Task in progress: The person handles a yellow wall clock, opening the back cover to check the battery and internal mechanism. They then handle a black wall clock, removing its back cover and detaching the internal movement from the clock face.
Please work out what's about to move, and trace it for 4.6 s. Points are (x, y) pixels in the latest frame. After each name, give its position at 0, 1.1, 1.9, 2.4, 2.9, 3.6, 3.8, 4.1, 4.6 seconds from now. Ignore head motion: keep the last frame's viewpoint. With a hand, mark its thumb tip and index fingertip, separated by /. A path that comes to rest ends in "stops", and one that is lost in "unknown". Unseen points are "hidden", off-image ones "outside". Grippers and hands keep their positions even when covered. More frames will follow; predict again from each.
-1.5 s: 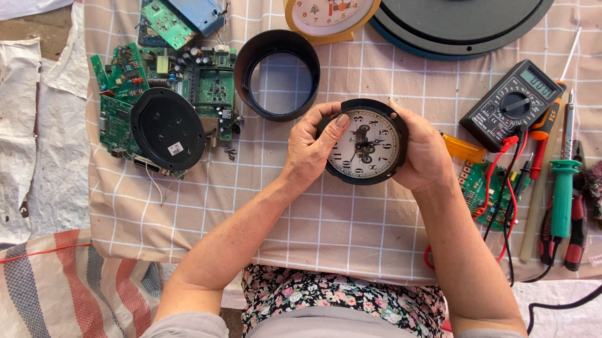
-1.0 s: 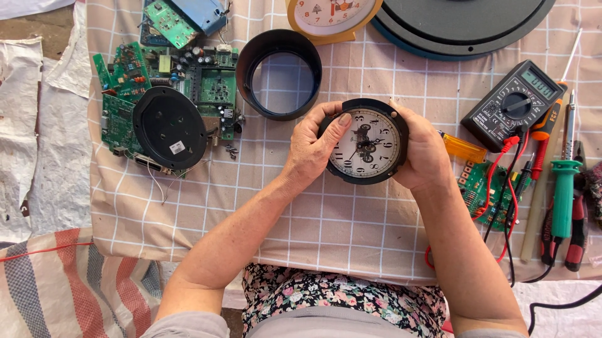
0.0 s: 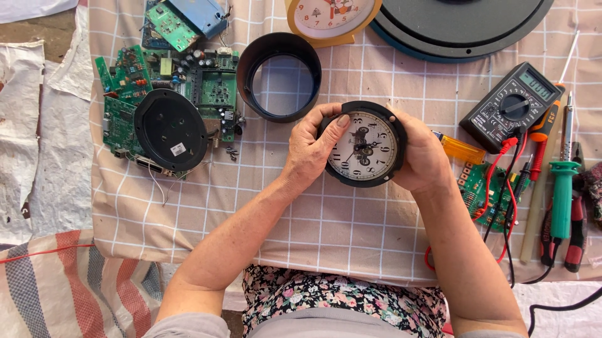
round clock face with black rim: (362, 145) (358, 155) (357, 143) (332, 135) (333, 138) (339, 141) (343, 140) (346, 136) (353, 136)
square black clock movement: hidden hidden (372, 141) (351, 142) (351, 142) (357, 141) (359, 132) (362, 129) (368, 126)
left hand: (347, 119)/(348, 114) (361, 138)/(344, 101) (363, 187)/(356, 98) (297, 109)/(354, 105) (300, 106)/(358, 116) (301, 104)/(364, 130) (336, 127)/(355, 102) (361, 187)/(338, 87) (371, 181)/(332, 89)
right hand: (392, 110)/(377, 115) (413, 110)/(372, 109) (419, 108)/(394, 107) (332, 172)/(354, 106) (341, 164)/(349, 116) (347, 169)/(357, 116) (356, 165)/(364, 114) (358, 155)/(369, 106) (371, 141)/(367, 108)

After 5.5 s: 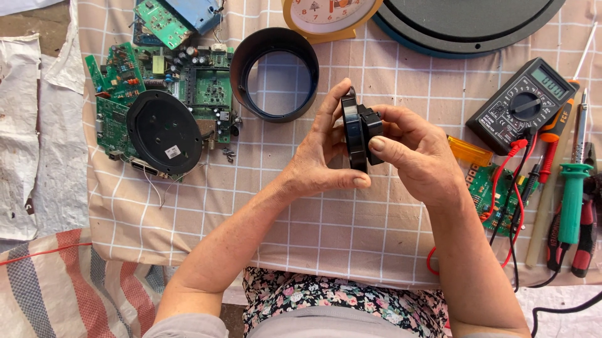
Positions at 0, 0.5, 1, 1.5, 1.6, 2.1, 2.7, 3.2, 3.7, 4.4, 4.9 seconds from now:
round clock face with black rim: (354, 133) (354, 134) (360, 142) (337, 129) (334, 125) (355, 126) (367, 114) (370, 107) (368, 95) stops
square black clock movement: (372, 133) (371, 135) (380, 130) (389, 121) (390, 118) (426, 100) (453, 94) (400, 112) (368, 136) (367, 128) (360, 130)
left hand: (370, 185)/(342, 79) (368, 187)/(346, 81) (369, 199)/(353, 89) (326, 163)/(328, 74) (339, 168)/(316, 72) (376, 181)/(342, 88) (370, 154)/(348, 92) (359, 145)/(361, 112) (355, 134)/(354, 113) (369, 139)/(358, 99) (370, 140)/(362, 98)
right hand: (373, 142)/(370, 109) (374, 143)/(369, 111) (385, 132)/(376, 103) (407, 114)/(388, 106) (406, 114)/(386, 104) (454, 99)/(424, 88) (464, 103)/(462, 88) (410, 118)/(403, 98) (372, 135)/(366, 124) (375, 120)/(359, 116) (377, 114)/(359, 126)

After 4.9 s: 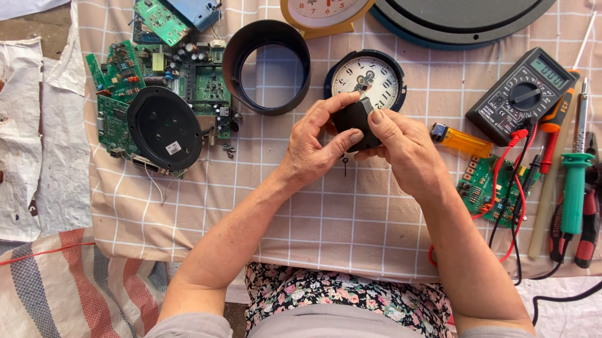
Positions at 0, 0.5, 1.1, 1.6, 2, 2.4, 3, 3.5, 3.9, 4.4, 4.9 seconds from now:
left hand: (366, 135)/(357, 93) (358, 124)/(359, 96) (355, 124)/(355, 97) (353, 123)/(354, 95) (355, 124)/(354, 97) (356, 124)/(355, 97) (354, 123)/(353, 98) (354, 125)/(353, 100) (352, 123)/(350, 102) (352, 118)/(351, 102) (355, 128)/(348, 99)
right hand: (372, 108)/(355, 121) (364, 121)/(357, 120) (359, 139)/(356, 118) (359, 133)/(355, 114) (358, 134)/(353, 116) (357, 134)/(354, 117) (356, 134)/(355, 118) (351, 137)/(352, 124) (351, 141)/(353, 120) (354, 130)/(357, 104) (356, 132)/(358, 101)

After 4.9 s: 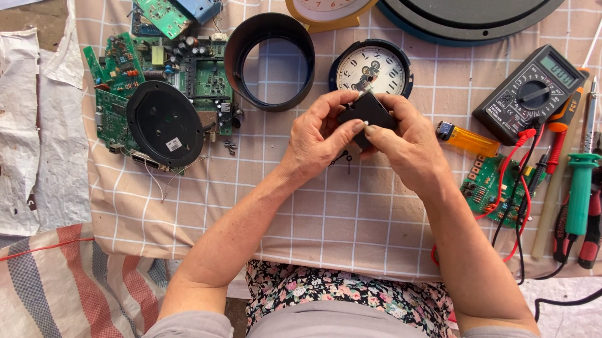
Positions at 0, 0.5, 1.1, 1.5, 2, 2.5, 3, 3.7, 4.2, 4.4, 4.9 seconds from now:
round clock face with black rim: (372, 76) (372, 76) (366, 95) (368, 92) (368, 92) (374, 87) stops
square black clock movement: (367, 118) (365, 108) (396, 86) (395, 85) (392, 87) (378, 95) (354, 111) (341, 101) stops
left hand: (362, 124)/(356, 93) (354, 110)/(352, 81) (363, 135)/(356, 119) (365, 132)/(359, 121) (365, 132)/(361, 119) (349, 114)/(354, 105) (360, 120)/(346, 84) (338, 104)/(326, 77) (334, 99)/(330, 77) (337, 101)/(333, 79) (332, 98)/(336, 80)
right hand: (364, 127)/(366, 95) (375, 117)/(379, 100) (409, 94)/(409, 87) (407, 93)/(409, 87) (403, 95)/(405, 89) (388, 103)/(391, 94) (363, 119)/(367, 109) (340, 140)/(345, 129) (335, 155)/(339, 136) (334, 155)/(336, 146) (337, 154)/(333, 141)

